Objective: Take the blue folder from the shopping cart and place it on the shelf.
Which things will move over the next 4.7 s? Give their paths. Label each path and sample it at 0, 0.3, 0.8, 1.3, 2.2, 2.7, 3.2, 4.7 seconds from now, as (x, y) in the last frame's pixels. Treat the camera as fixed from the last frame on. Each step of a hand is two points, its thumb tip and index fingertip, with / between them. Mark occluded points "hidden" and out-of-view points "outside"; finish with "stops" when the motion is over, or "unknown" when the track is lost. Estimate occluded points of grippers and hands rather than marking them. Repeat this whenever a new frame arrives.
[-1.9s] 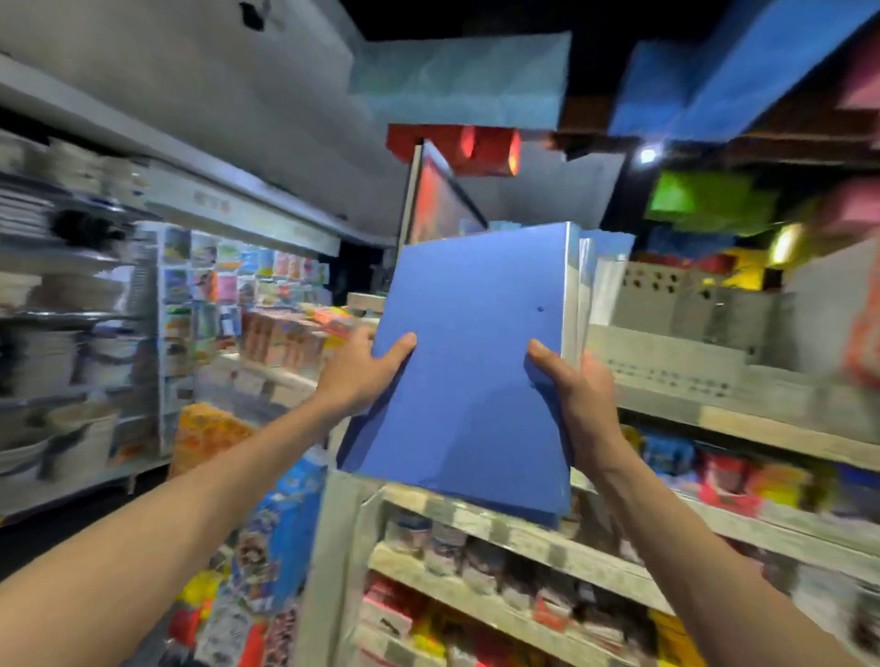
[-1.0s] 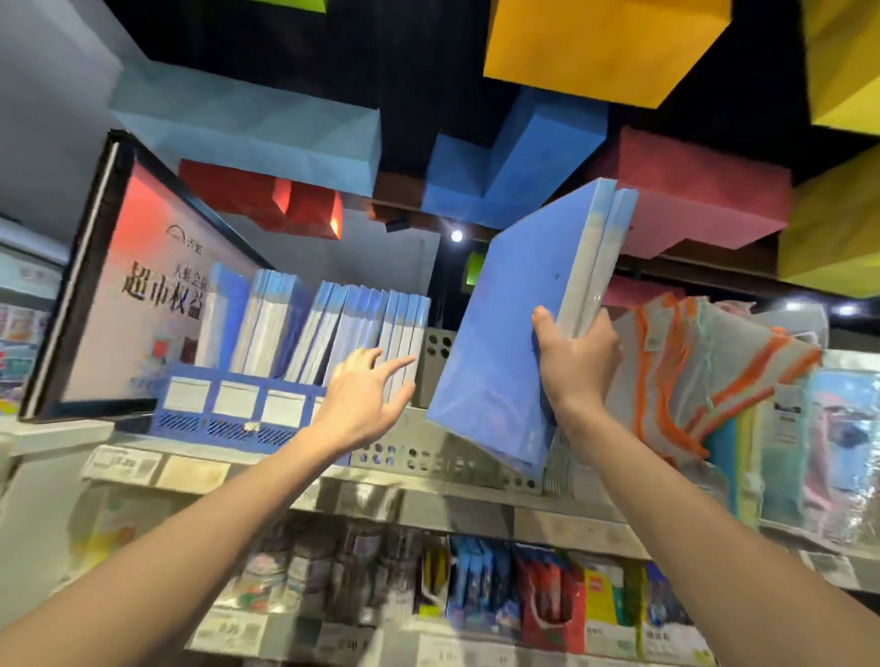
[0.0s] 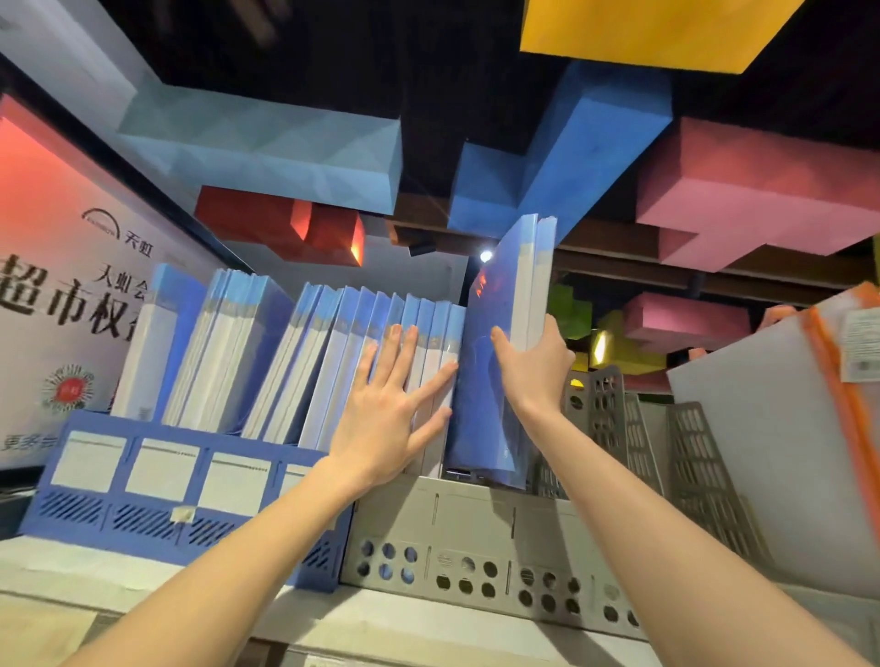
pair of blue folders: (503, 351) (493, 364) (502, 369) (505, 360) (477, 385) (472, 388) (492, 390) hidden
left hand: (445, 403)/(450, 355) (445, 404)/(451, 355) (495, 428)/(483, 367) (499, 440)/(503, 366) (468, 440)/(473, 385) (463, 435)/(464, 380) (435, 439)/(440, 429) unknown
right hand: (500, 327)/(522, 320) (487, 334)/(507, 334) (503, 370)/(493, 358) (515, 381)/(504, 354) (476, 425)/(473, 416) (477, 423)/(474, 408) (476, 464)/(468, 468) unknown

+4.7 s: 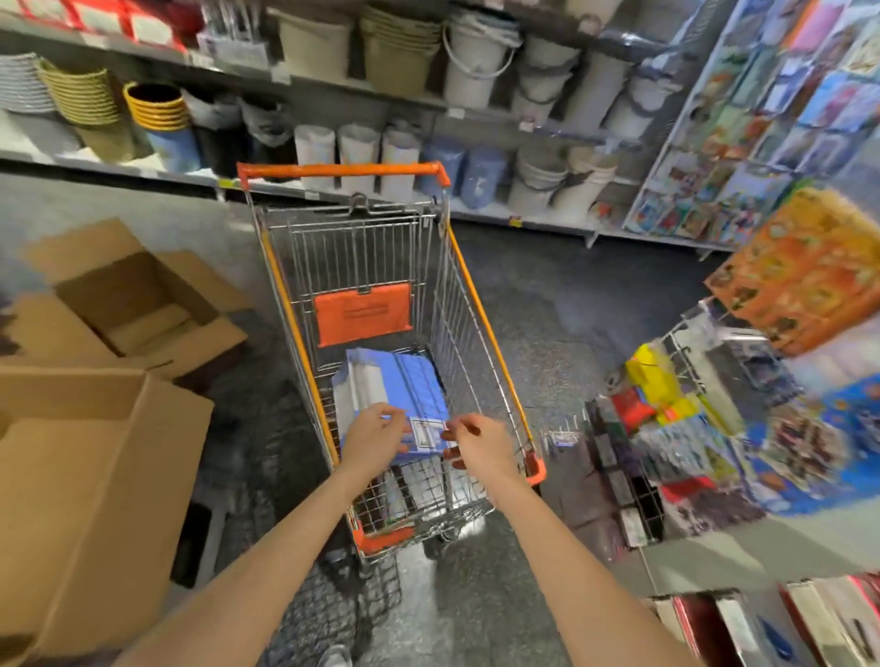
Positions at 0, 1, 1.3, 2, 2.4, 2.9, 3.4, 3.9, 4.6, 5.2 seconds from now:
pair of blue folders: (399, 396) (399, 396) (399, 396) (412, 387) (410, 387) (437, 368) (436, 338) (533, 275) hidden hidden
left hand: (404, 408)/(407, 409) (390, 397)/(373, 401) (393, 396)/(375, 404) (387, 385)/(365, 386) (381, 375)/(368, 389) (396, 361)/(409, 375) (393, 329)/(394, 335) (464, 204)/(454, 245) unknown
right hand: (455, 423)/(446, 429) (422, 383)/(420, 392) (419, 379)/(419, 383) (413, 361)/(422, 366) (411, 360)/(421, 365) (427, 359)/(436, 364) (442, 310)/(456, 317) (607, 244)/(583, 246) unknown

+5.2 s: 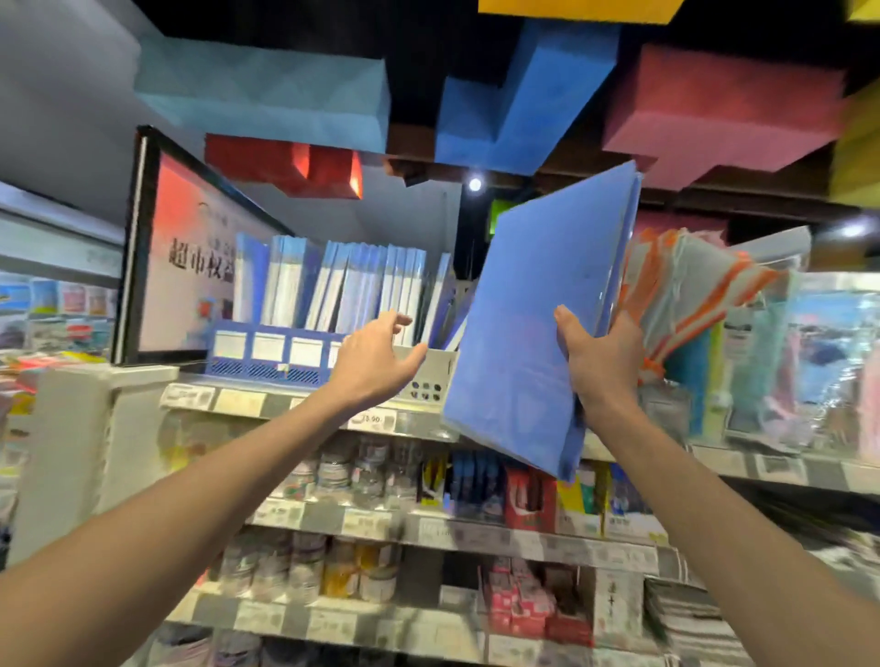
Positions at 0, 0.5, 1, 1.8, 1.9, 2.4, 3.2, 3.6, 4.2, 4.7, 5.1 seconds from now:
pair of blue folders: (543, 323) (534, 276) (465, 270) (450, 286) (450, 287) (448, 301) (461, 303) (461, 303) hidden hidden hidden
left hand: (424, 343)/(408, 322) (423, 311)/(414, 289) (429, 305)/(427, 274) (441, 333)/(428, 280) (442, 332)/(429, 279) (439, 327)/(428, 281) (413, 317)/(411, 306) (253, 394)/(252, 413) outside unknown
right hand: (556, 304)/(570, 309) (541, 262)/(553, 266) (466, 257)/(473, 257) (444, 272)/(448, 293) (447, 276)/(446, 296) (443, 298)/(443, 303) (443, 320)/(441, 330) (303, 383)/(291, 400) outside unknown

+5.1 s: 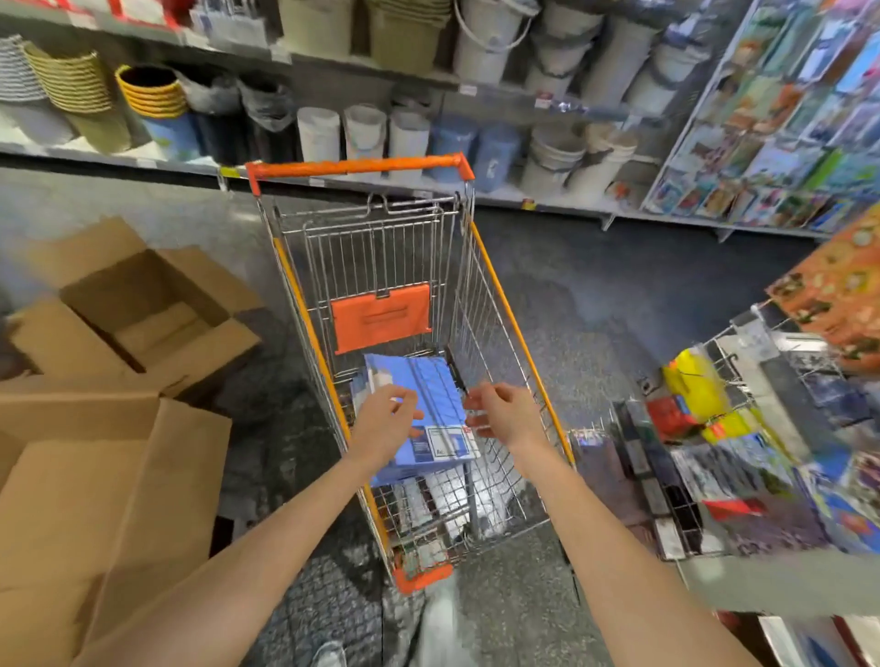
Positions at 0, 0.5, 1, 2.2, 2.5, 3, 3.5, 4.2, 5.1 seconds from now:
blue folder: (421, 408) (421, 408) (421, 408) (421, 408) (434, 394) (443, 387) (447, 385) (475, 378) hidden
blue folder: hidden hidden hidden hidden (394, 375) (408, 394) (420, 383) (454, 374) outside
left hand: (416, 393)/(416, 393) (411, 372)/(409, 374) (402, 397)/(388, 399) (408, 395)/(391, 400) (406, 383)/(402, 388) (398, 392)/(376, 401) (415, 377)/(420, 384) (437, 340)/(460, 363) outside/(810, 139)
right hand: (482, 388)/(471, 400) (457, 356)/(451, 366) (440, 383)/(435, 397) (440, 388)/(435, 402) (425, 374)/(429, 382) (429, 366)/(432, 374) (438, 357)/(442, 364) (457, 342)/(463, 360) outside

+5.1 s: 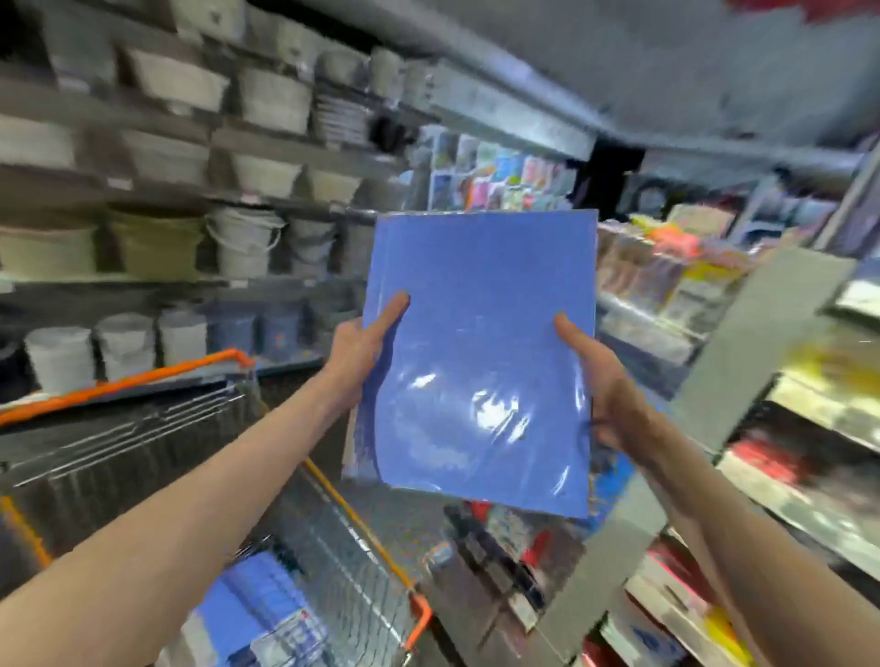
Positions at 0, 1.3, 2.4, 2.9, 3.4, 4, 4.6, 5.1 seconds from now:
blue folder: (477, 358) hidden outside outside outside outside outside outside

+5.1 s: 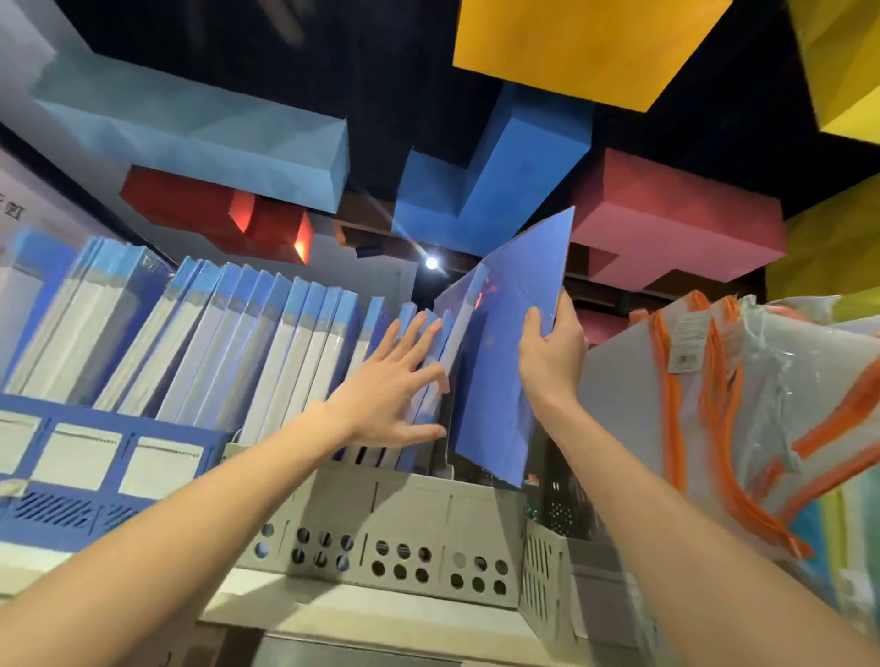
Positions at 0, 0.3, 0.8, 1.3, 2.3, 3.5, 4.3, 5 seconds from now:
pair of blue folders: (417, 371) (395, 370) (404, 368) (404, 368) (404, 368) hidden hidden hidden
blue folder: (509, 347) (495, 356) (485, 368) (486, 409) (700, 483) hidden hidden hidden
blue folder: (451, 358) (417, 383) (425, 379) (425, 379) (425, 379) hidden hidden hidden
left hand: (442, 426)/(442, 391) (427, 397)/(443, 349) (421, 389)/(430, 342) (422, 404)/(425, 356) unknown
right hand: (540, 307)/(550, 277) (517, 322)/(535, 296) (512, 340)/(528, 317) (515, 412)/(523, 411) unknown

